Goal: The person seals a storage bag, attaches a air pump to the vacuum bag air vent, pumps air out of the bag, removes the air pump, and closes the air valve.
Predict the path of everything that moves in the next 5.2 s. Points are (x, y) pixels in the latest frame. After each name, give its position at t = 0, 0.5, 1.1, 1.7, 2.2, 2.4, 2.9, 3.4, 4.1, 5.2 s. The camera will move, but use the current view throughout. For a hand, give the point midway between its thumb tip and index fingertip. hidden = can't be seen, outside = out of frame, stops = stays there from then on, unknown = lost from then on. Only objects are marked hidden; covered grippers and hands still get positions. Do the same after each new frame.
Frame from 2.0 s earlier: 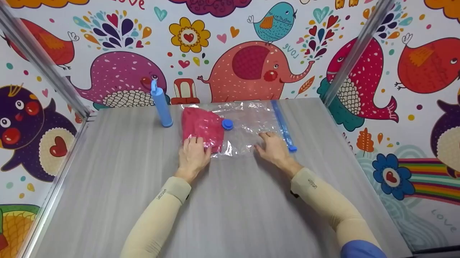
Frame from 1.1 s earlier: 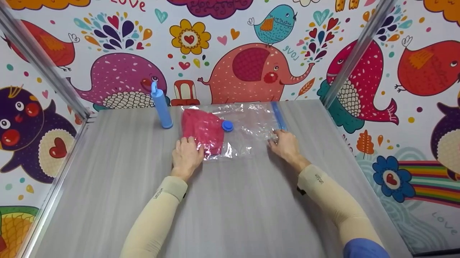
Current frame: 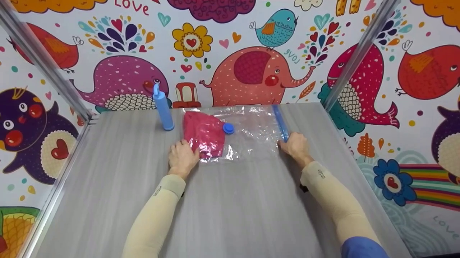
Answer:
clear vacuum bag with red cloth: (236, 133) (236, 133) (235, 134) (232, 135) (232, 137) (231, 138) (227, 140) stops
blue zipper slider clip: (293, 155) (293, 155) (289, 157) (282, 157) (275, 162) (272, 164) (267, 165) (261, 162) (253, 155) (250, 157)
round blue valve cap: (229, 128) (229, 128) (228, 130) (225, 132) (226, 134) (226, 135) (225, 137) stops
left hand: (190, 149) (191, 149) (189, 150) (185, 148) (186, 149) (190, 149) (223, 152) (253, 167) (249, 159) (247, 161)
right hand: (284, 145) (284, 145) (286, 144) (279, 147) (278, 149) (275, 150) (268, 151) (262, 149) (263, 149) (248, 160)

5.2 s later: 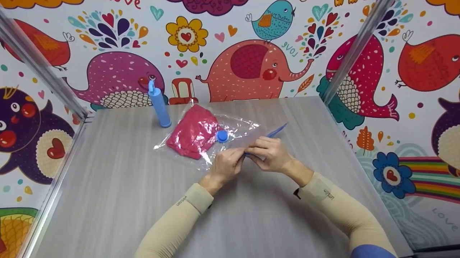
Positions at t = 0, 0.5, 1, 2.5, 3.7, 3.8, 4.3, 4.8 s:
blue zipper slider clip: (248, 153) (250, 153) (251, 151) (256, 144) (260, 141) (261, 141) (264, 141) (267, 139)
right hand: (247, 156) (248, 155) (249, 153) (253, 147) (257, 145) (257, 144) (261, 144) (264, 142)

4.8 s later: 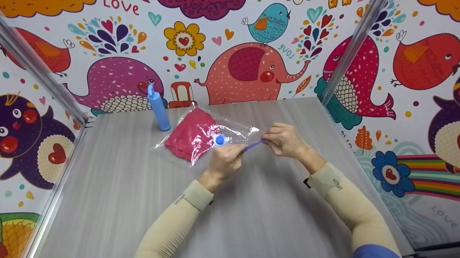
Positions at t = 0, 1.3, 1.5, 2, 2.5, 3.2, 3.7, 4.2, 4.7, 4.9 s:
blue zipper slider clip: (265, 140) (270, 137) (270, 137) (271, 135) (274, 133) (276, 132) (277, 130) (279, 129) stops
right hand: (262, 144) (267, 141) (267, 140) (268, 138) (270, 136) (273, 135) (273, 133) (276, 132) stops

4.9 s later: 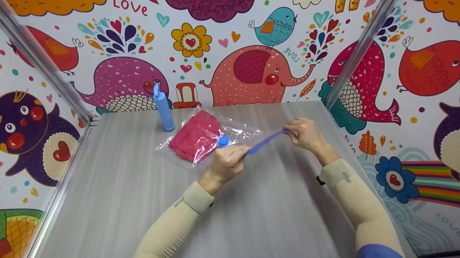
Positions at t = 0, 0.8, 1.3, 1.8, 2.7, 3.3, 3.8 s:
left hand: (248, 153) (246, 153) (248, 153) (249, 152) (254, 157) (206, 141) (170, 143)
right hand: (282, 133) (288, 132) (292, 131) (288, 139) (280, 141) (280, 144) (280, 145)

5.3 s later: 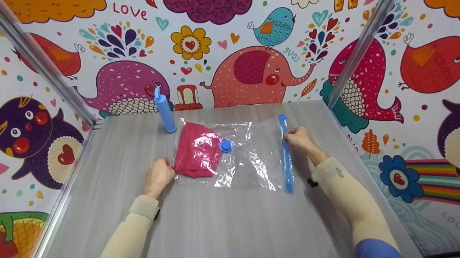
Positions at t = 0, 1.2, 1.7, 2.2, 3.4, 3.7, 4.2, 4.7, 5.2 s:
blue zipper slider clip: (282, 118) (274, 113) (272, 115) (273, 118) stops
left hand: (170, 172) (170, 186) (168, 186) (170, 175) (205, 152) (212, 151) (217, 152) stops
right hand: (285, 141) (281, 136) (279, 139) (280, 138) (248, 143) (240, 146) (230, 150) (225, 155) (222, 155)

